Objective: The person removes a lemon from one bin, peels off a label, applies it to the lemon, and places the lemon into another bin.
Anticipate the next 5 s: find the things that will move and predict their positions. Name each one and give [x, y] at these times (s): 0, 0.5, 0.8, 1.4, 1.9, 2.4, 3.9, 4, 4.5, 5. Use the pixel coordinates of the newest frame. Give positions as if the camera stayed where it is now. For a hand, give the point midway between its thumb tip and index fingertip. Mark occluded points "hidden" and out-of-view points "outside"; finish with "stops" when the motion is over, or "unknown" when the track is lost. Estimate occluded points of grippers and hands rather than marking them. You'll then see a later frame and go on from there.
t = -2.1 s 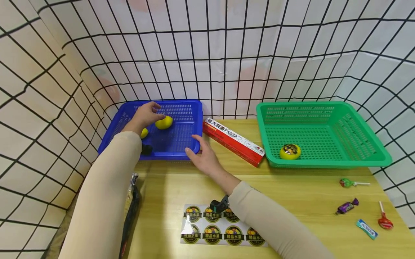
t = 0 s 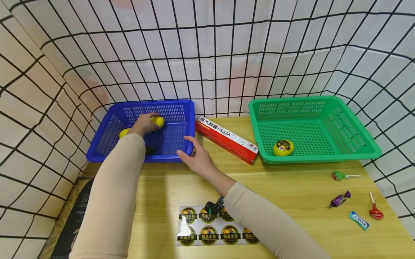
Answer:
yellow lemon: [157, 122] [161, 119] [165, 114] [164, 108] [161, 127] [181, 155] [228, 174] [228, 174] [227, 174] [223, 174]
left hand: [162, 121] [166, 117] [171, 112] [168, 105] [162, 125] [183, 152] [231, 167] [231, 167] [230, 166] [220, 180]
right hand: [184, 144] [184, 144] [184, 144] [184, 144] [189, 143] [206, 164] [234, 207] stops

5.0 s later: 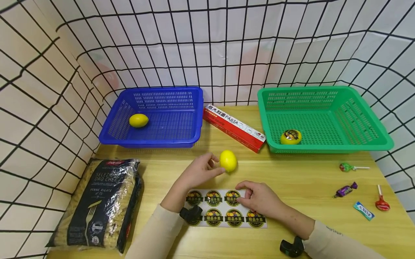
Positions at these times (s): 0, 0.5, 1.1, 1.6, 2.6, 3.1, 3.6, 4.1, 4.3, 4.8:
round black and gold fruit label: [233, 198] [233, 198] [232, 198] [233, 191] [231, 177] [233, 165] [230, 155] stops
left hand: [226, 167] [227, 197] [227, 196] [229, 194] [229, 180] [229, 166] [226, 153] stops
right hand: [238, 195] [237, 194] [236, 193] [240, 186] [240, 175] [243, 166] [240, 153] stops

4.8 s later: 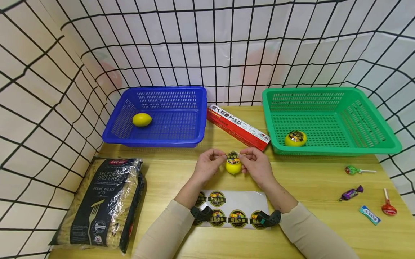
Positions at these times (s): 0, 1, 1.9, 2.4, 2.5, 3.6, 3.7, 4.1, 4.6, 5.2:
yellow lemon: [233, 164] [233, 165] [242, 164] [240, 165] [239, 166] [235, 166] [235, 167] [234, 169] [239, 160] [240, 162]
round black and gold fruit label: [233, 158] [233, 158] [241, 165] [240, 167] [240, 168] [235, 167] [235, 168] [236, 170] [239, 160] [242, 164]
left hand: [229, 157] [232, 157] [242, 165] [243, 166] [244, 166] [236, 161] [235, 161] [239, 163] [239, 157] [242, 161]

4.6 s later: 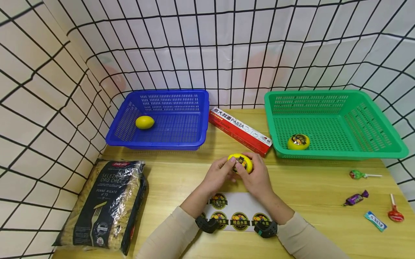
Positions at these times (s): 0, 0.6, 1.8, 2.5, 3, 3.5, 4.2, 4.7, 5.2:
round black and gold fruit label: [241, 163] [243, 167] [246, 172] [243, 162] [245, 163] stops
left hand: [241, 160] [243, 164] [243, 168] [242, 158] [245, 159] [244, 159] [243, 158] [244, 159] [240, 159]
right hand: [243, 158] [251, 154] [254, 152] [280, 155] [256, 161] [255, 162] [257, 160] [271, 158] [316, 151]

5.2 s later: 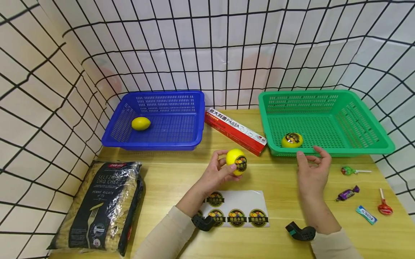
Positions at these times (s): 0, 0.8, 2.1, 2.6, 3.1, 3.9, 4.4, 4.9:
yellow lemon: [236, 162] [248, 148] [282, 131] [280, 129] [338, 138] stops
round black and gold fruit label: [241, 163] [255, 149] [288, 132] [287, 131] [291, 134] hidden hidden hidden
left hand: [236, 158] [248, 147] [286, 130] [285, 127] [278, 128] [246, 152] [210, 152] [179, 130]
right hand: [308, 149] [316, 146] [315, 147] [315, 147] [316, 146] [315, 146] [282, 148] [238, 149]

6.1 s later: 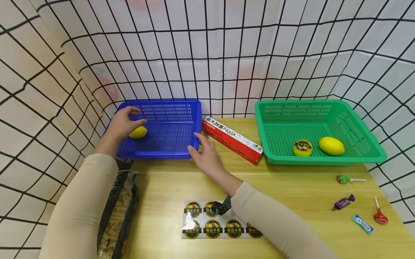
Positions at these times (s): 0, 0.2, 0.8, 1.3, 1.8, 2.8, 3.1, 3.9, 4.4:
yellow lemon: [137, 132] [137, 132] [139, 132] [139, 131] [139, 131] [138, 125] [140, 118] [146, 123] [160, 140]
left hand: [147, 116] [143, 117] [143, 126] [143, 128] [143, 128] [142, 123] [143, 116] [148, 119] [163, 136]
right hand: [194, 139] [194, 138] [194, 139] [194, 140] [194, 140] [194, 139] [194, 140] [193, 141] [200, 153]

